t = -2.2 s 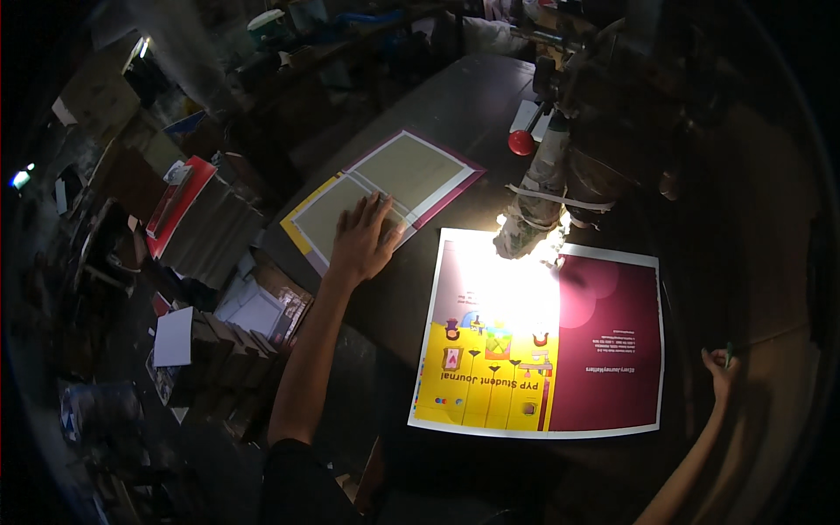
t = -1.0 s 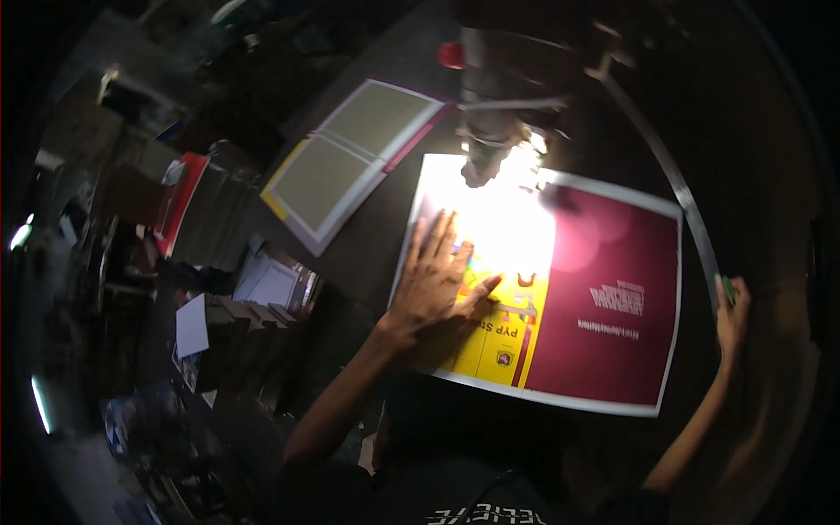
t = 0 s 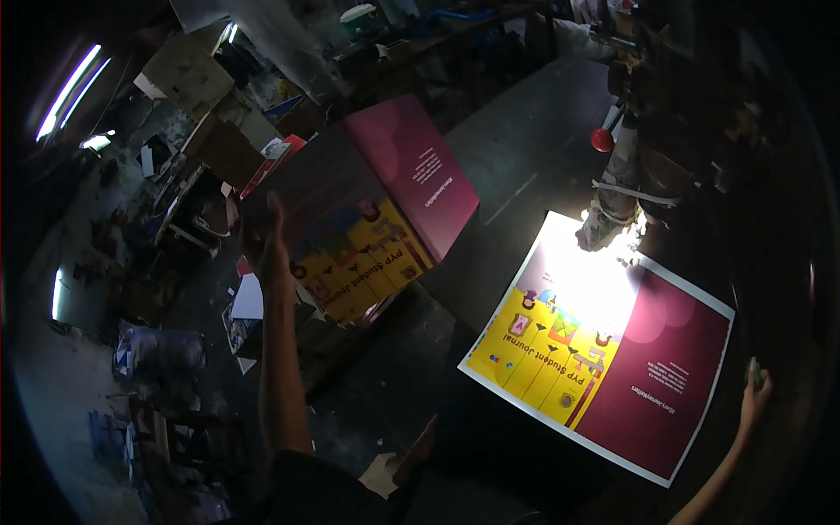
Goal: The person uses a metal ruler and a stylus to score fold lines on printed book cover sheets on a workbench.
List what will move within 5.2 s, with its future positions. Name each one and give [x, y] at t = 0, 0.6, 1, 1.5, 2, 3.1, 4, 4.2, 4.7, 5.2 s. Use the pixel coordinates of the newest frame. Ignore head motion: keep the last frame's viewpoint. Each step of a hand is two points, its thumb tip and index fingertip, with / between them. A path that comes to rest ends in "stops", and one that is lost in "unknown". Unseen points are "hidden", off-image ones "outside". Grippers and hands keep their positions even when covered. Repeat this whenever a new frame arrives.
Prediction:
hardcover book case with grey board lining: [374, 210] [370, 200] [370, 197] [415, 246] [401, 310] [398, 174] [484, 215] [489, 220] stops
printed yellow and maroon cover sheet: [604, 348] [604, 348] [604, 348] [604, 348] [604, 348] [604, 348] [604, 348] [604, 348] [611, 351] [570, 416]
long metal ruler: hidden hidden hidden hidden hidden [754, 305] [754, 305] [753, 307] [751, 283] [674, 410]
green and white pen: [757, 377] [759, 378] [761, 374] [649, 423] [593, 384] hidden [771, 413] [771, 397] [769, 398] hidden
left hand: [276, 202]/[265, 194] [277, 197]/[256, 190] [277, 198]/[259, 188] [293, 291]/[291, 287] [234, 305]/[223, 288] [271, 167]/[252, 141] [473, 297]/[487, 278] [479, 330]/[492, 294] [593, 344]/[599, 280] [536, 425]/[554, 349]
right hand: [754, 368]/[764, 371] [756, 368]/[765, 370] [758, 364]/[768, 367] [594, 363]/[608, 314] [455, 331]/[427, 295] unknown

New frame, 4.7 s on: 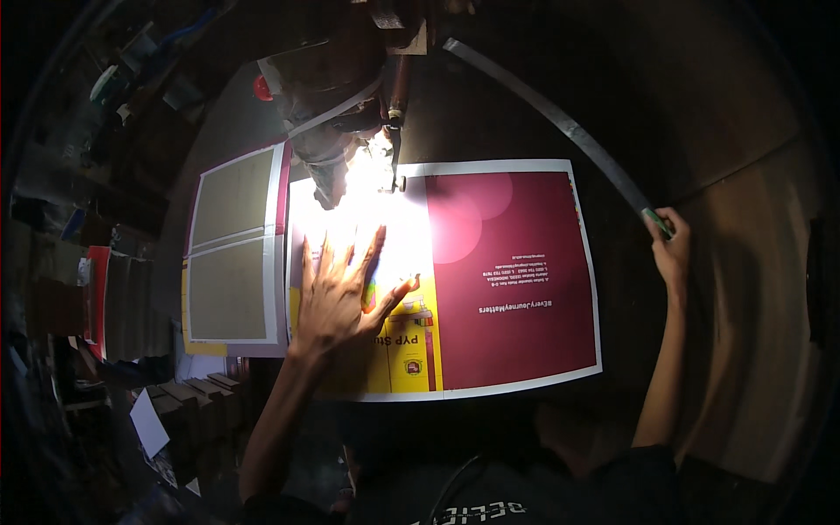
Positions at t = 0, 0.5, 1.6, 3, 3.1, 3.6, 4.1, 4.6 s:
printed yellow and maroon cover sheet: [440, 282] [440, 358] [440, 343] stops
long metal ruler: [571, 130] [554, 286] [506, 301] [504, 300] [504, 301] [504, 302] [506, 320] [485, 316]
green and white pen: [659, 223] [713, 275] [700, 270] [701, 268] [701, 268] [701, 268] [695, 294] [625, 349]
left hand: [407, 297]/[377, 228] [409, 401]/[369, 327] [406, 320]/[422, 291] [406, 318]/[421, 290] [405, 317]/[422, 290] [407, 317]/[421, 290] [412, 354]/[422, 326] [415, 358]/[427, 331]
right hand: [644, 216]/[651, 213] [694, 275]/[709, 271] [679, 279]/[690, 261] [676, 275]/[690, 261] [677, 275]/[690, 260] [677, 275]/[690, 259] [668, 300]/[683, 290] [582, 339]/[596, 310]

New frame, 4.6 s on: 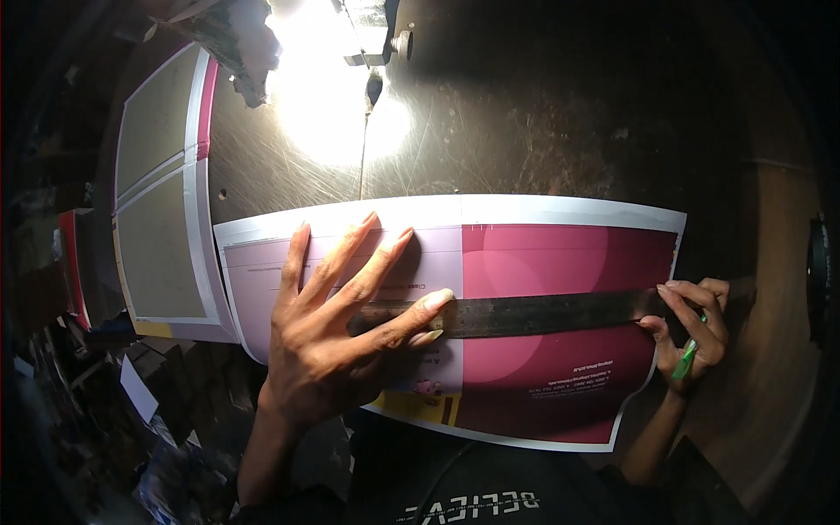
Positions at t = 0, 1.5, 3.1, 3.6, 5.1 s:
long metal ruler: [551, 312] [542, 316] [502, 325] [502, 328] [494, 330]
green and white pen: [688, 354] [750, 311] hidden [607, 269] [617, 286]
right hand: [641, 323]/[664, 288] [794, 350]/[794, 286] unknown

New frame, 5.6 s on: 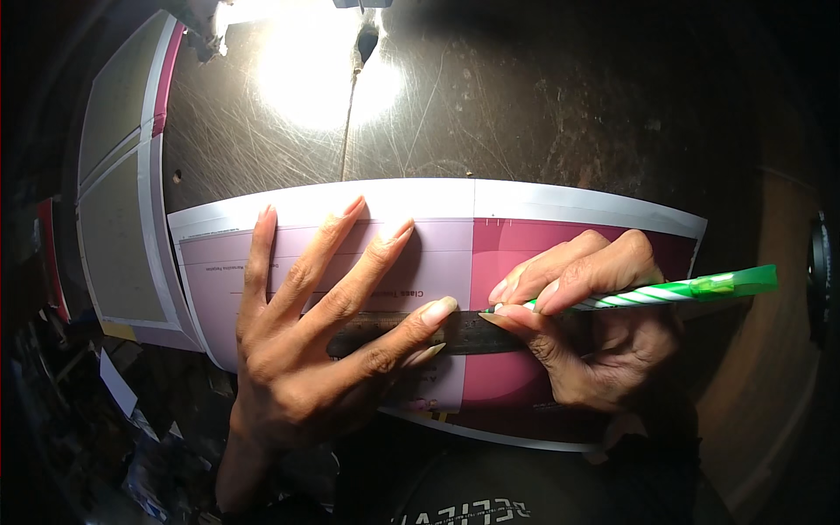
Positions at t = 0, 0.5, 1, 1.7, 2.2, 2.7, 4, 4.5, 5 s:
printed yellow and maroon cover sheet: [467, 348] [467, 348] [467, 348] [467, 348] [456, 301] [449, 153] [462, 193] stops
long metal ruler: [501, 335] [507, 334] [506, 336] [563, 326] [572, 238] [528, 290] [522, 339] [518, 337] [529, 335]
green and white pen: [650, 294] [648, 279] [647, 292] [737, 336] [729, 304] [703, 306] [669, 388] [670, 386] [710, 308]
left hand: [409, 350]/[438, 311] [413, 351]/[438, 311] [415, 350]/[441, 311] [418, 346]/[436, 306] [337, 305]/[285, 206] [268, 120]/[245, 78] [414, 352]/[441, 321] [418, 355]/[435, 324] [406, 349]/[435, 318]
right hand: [505, 312]/[543, 295] [516, 306]/[554, 281] [508, 309]/[540, 293] [779, 317]/[764, 313] [715, 281]/[721, 288] [668, 280]/[700, 293] [625, 343]/[646, 314] [623, 343]/[644, 314] [800, 348]/[737, 328]

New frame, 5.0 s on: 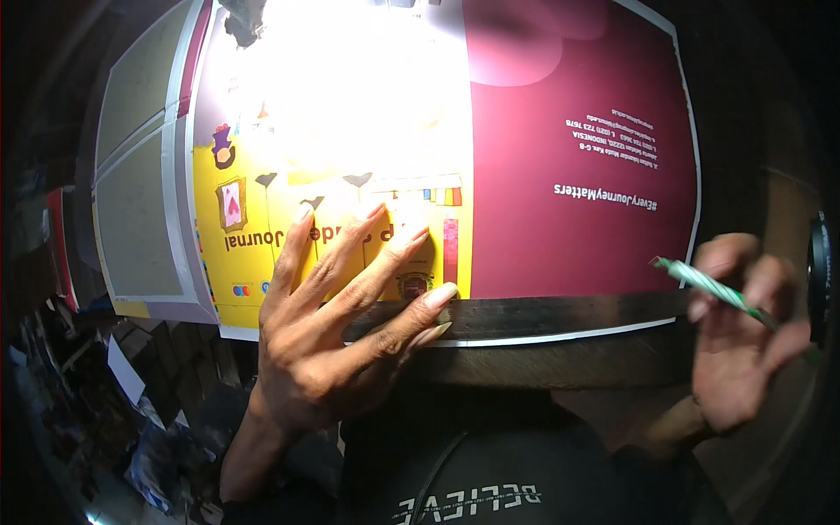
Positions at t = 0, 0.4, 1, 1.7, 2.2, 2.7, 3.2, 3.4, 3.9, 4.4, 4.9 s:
printed yellow and maroon cover sheet: [469, 171] [469, 171] [469, 171] [469, 171] [469, 171] [469, 171] [507, 187] [491, 159] [458, 210] [447, 207] [484, 248]
long metal ruler: [538, 315] [512, 324] [507, 324] [503, 324] [497, 328] [529, 299] [656, 110] [676, 61] [753, 284] [601, 168] [451, 299]
green and white pen: [715, 289] [639, 239] [637, 268] [634, 260] [642, 326] [722, 274] [768, 281] [751, 161] [755, 212] [724, 358] [622, 384]
left hand: [416, 329]/[446, 297] [425, 334]/[447, 300] [424, 332]/[445, 299] [422, 334]/[439, 302] [425, 334]/[444, 300] [325, 254]/[270, 203] [369, 195]/[338, 89] [356, 175]/[317, 99] [393, 358]/[464, 384] [405, 313]/[466, 325] [439, 328]/[319, 275]
right hand: [806, 329]/[742, 308] [511, 304]/[540, 278] [507, 305]/[529, 286] [505, 298]/[526, 282] [498, 307]/[522, 303] [693, 295]/[716, 265] [756, 254]/[751, 271] [732, 147]/[730, 166] [734, 202]/[736, 209] [703, 345]/[710, 326] [607, 363]/[622, 326]

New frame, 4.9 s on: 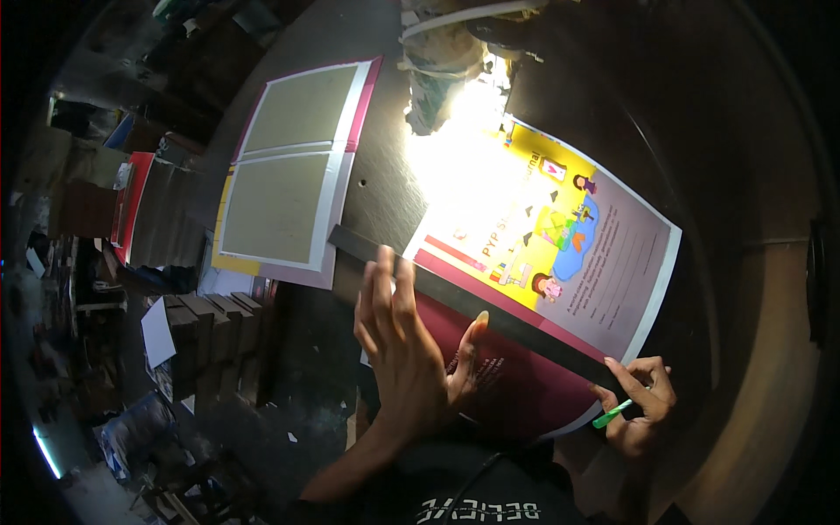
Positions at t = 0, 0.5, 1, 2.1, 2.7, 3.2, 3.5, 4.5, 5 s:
long metal ruler: [492, 315] [489, 315] [483, 316] [527, 344] [521, 347] [527, 344] [524, 344] [500, 328] [483, 331]
green and white pen: [614, 412] [637, 427] [637, 427] [632, 434] [633, 433] [638, 430] [634, 430] [635, 437] [634, 438]
left hand: [483, 327]/[424, 269] [494, 326]/[406, 262] [488, 322]/[405, 263] [478, 329]/[403, 254] unknown
right hand: [603, 397]/[614, 361] [602, 402]/[622, 371] [603, 402]/[622, 371] [595, 404]/[612, 382] [599, 402]/[614, 383] [604, 400]/[622, 381] [600, 400]/[618, 382] [617, 397]/[630, 381] [619, 397]/[630, 382]

